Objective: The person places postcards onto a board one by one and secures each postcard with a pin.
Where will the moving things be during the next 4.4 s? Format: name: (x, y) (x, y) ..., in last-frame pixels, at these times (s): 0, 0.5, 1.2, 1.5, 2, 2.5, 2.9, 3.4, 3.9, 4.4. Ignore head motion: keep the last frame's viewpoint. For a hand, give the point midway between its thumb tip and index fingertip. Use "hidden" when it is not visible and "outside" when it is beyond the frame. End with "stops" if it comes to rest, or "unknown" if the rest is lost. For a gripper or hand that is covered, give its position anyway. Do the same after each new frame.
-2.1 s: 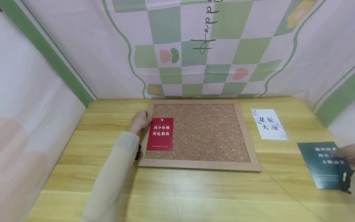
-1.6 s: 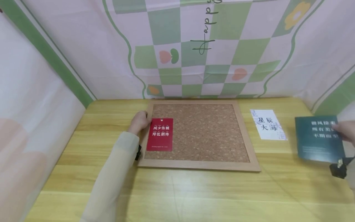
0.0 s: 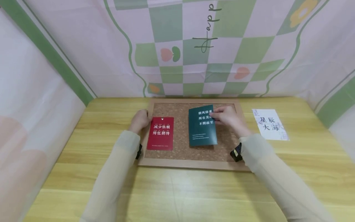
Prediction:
dark teal postcard: (202, 126) (195, 129) (190, 133) stops
left hand: (158, 116) (158, 115) (158, 115) (158, 115) (158, 116) (158, 116) (159, 116) (159, 116) (158, 116) (146, 114)
right hand: (218, 113) (208, 117) (205, 123) (204, 124) (204, 125) (203, 126) (199, 131) (198, 136) (197, 137) unknown

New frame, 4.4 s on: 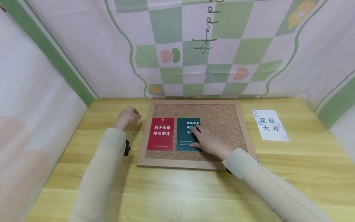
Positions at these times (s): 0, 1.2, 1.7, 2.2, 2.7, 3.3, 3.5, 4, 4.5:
small silver thumbtack: (133, 134) (133, 134) (134, 133) (136, 131) (138, 129) (142, 125) (144, 123) (146, 120) (149, 118)
left hand: (146, 115) (142, 134) (141, 132) (143, 130) (145, 129) (149, 124) (150, 121) (152, 119) (156, 117)

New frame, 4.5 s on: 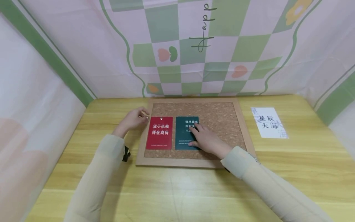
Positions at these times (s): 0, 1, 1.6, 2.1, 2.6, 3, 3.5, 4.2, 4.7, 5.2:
small silver thumbtack: (148, 117) (172, 118) (181, 119) (184, 119) (183, 118) (185, 118) (187, 118) (188, 119) (186, 120) (185, 119)
left hand: (155, 116) (180, 118) (188, 119) (191, 120) stops

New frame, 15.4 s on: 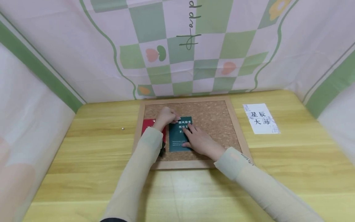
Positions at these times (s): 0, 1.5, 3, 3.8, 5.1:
left hand: (187, 117) (186, 117) (186, 118) (181, 108) (147, 114)

